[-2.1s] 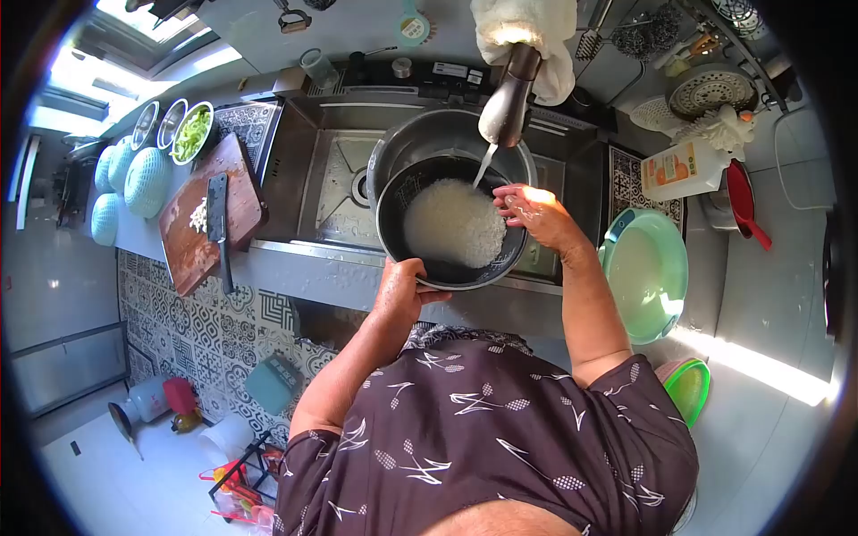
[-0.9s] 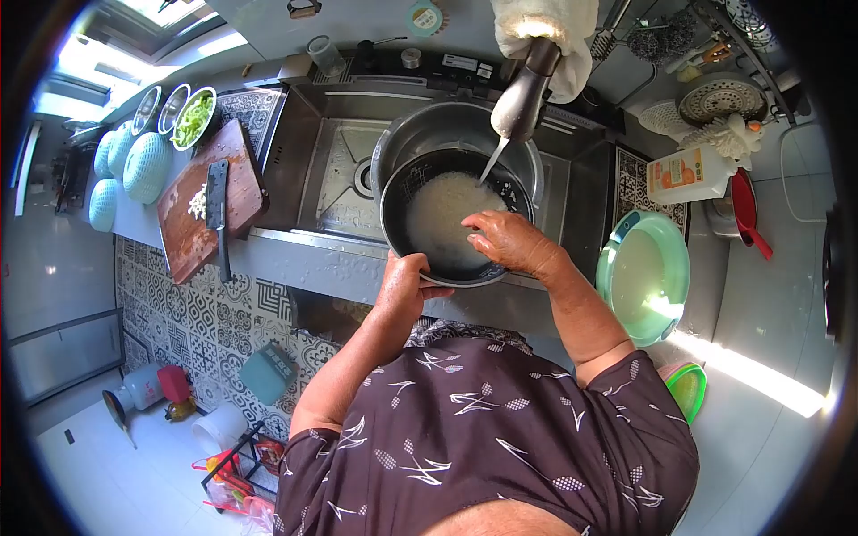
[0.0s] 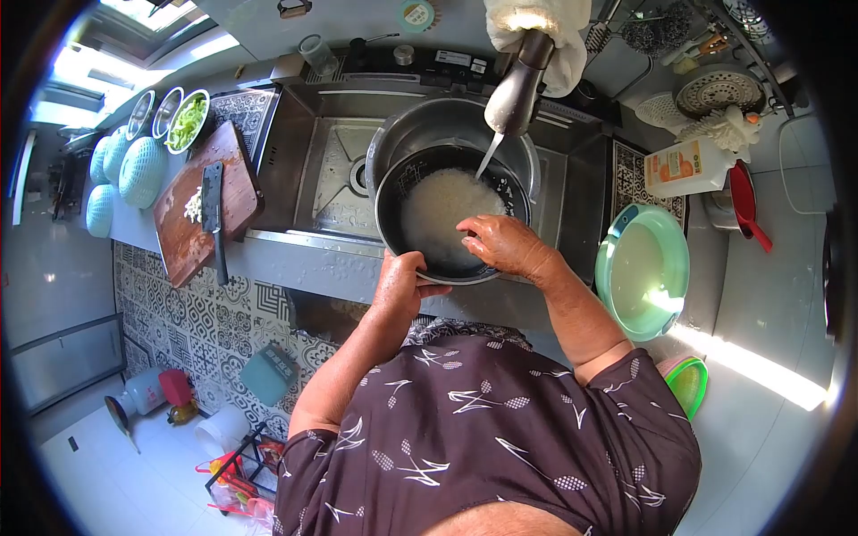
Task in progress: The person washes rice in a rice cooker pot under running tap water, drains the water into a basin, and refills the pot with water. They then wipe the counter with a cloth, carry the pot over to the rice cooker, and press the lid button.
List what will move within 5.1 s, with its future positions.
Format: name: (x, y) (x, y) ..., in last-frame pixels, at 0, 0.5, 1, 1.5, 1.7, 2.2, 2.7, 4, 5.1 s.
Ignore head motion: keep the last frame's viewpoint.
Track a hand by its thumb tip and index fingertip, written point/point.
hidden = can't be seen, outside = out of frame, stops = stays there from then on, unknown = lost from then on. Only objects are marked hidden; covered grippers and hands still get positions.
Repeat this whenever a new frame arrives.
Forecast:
left hand: (423, 260)/(431, 246) (424, 265)/(421, 237) (422, 264)/(417, 235) (423, 265)/(415, 233) (422, 267)/(411, 231) (419, 265)/(412, 235) stops
right hand: (468, 243)/(466, 230) (469, 245)/(467, 231) (480, 225)/(470, 219) (537, 125)/(522, 127) (518, 105)/(501, 110) (473, 95)/(466, 100) (473, 91)/(461, 93) (450, 233)/(427, 200) (458, 252)/(446, 210)

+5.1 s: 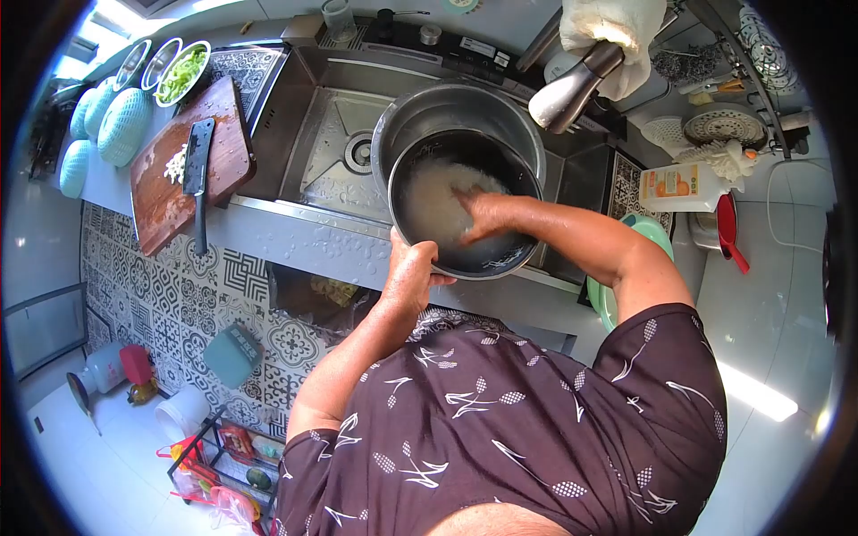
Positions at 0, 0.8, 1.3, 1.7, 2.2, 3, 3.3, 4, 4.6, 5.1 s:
right hand: (462, 240)/(451, 196) (459, 226)/(436, 184) (422, 235)/(418, 225) (465, 220)/(446, 186) (420, 236)/(413, 227) (429, 252)/(420, 243) (441, 206)/(424, 187) (428, 232)/(426, 225) (453, 267)/(431, 233) (443, 212)/(418, 189)

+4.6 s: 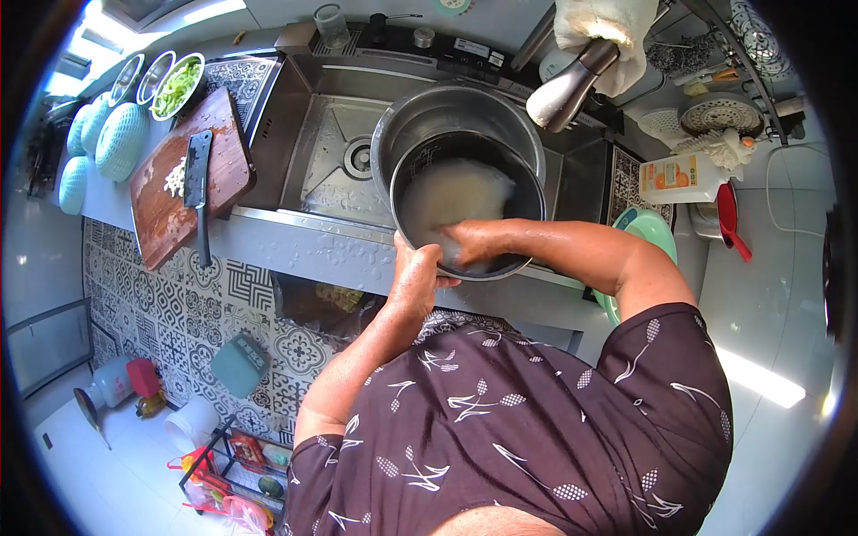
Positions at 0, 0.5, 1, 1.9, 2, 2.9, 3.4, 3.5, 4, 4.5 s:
black rice cooker pot with rice: (469, 205) (468, 207) (468, 205) (467, 206) (467, 206) (468, 206) (468, 208) (470, 208) (474, 213) (537, 253)
left hand: (438, 253)/(429, 229) (440, 255)/(421, 223) (438, 254)/(428, 227) (440, 254)/(419, 223) (439, 255)/(418, 224) (439, 255)/(427, 225) (438, 262)/(431, 228) (439, 261)/(437, 227) (440, 260)/(434, 223) (482, 289)/(477, 270)
right hand: (457, 269)/(433, 236) (445, 214)/(419, 192) (435, 258)/(425, 248) (445, 244)/(428, 213) (451, 242)/(427, 214) (449, 220)/(449, 215) (496, 166)/(492, 158) (533, 163)/(540, 149) (526, 249)/(520, 225) (573, 304)/(567, 276)

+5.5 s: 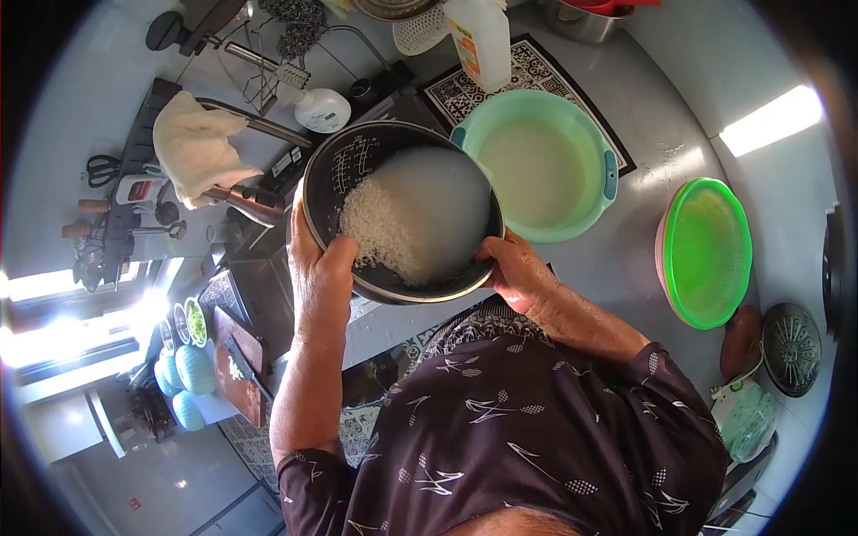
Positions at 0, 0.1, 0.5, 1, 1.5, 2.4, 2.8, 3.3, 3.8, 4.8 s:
black rice cooker pot with rice: (404, 212) (407, 207) (417, 198) (420, 199) (420, 199) (422, 192) (423, 190) stops
left hand: (343, 243)/(329, 182) (346, 234)/(333, 172) (355, 218)/(346, 154) (360, 215)/(352, 153) (365, 206)/(359, 150) (372, 194)/(362, 141) (372, 190)/(365, 141) (376, 183)/(370, 137) (376, 180)/(368, 133) (384, 172)/(378, 129)

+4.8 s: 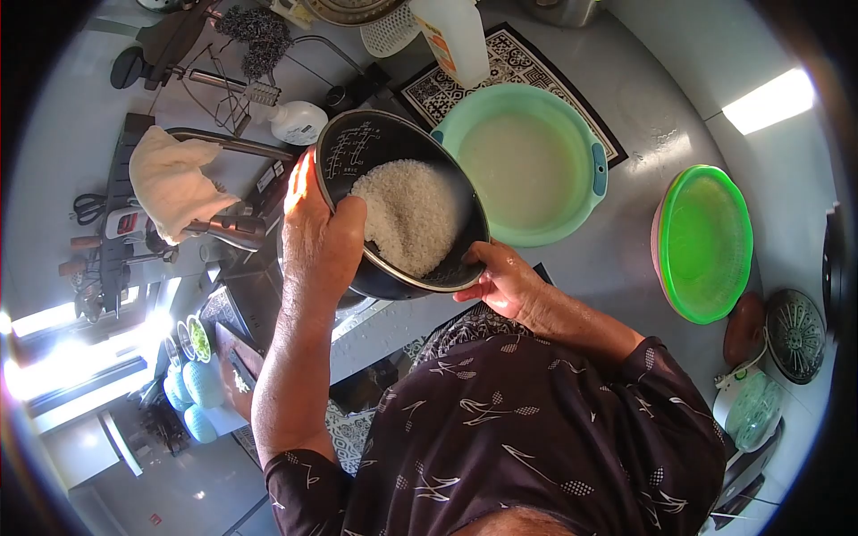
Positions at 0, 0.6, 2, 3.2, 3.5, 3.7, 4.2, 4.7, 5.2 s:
left hand: (348, 200)/(339, 153) (350, 195)/(343, 149) (355, 190)/(349, 149) (361, 184)/(350, 150) (362, 182)/(347, 146) (362, 183)/(346, 147) (364, 179)/(349, 143) stops

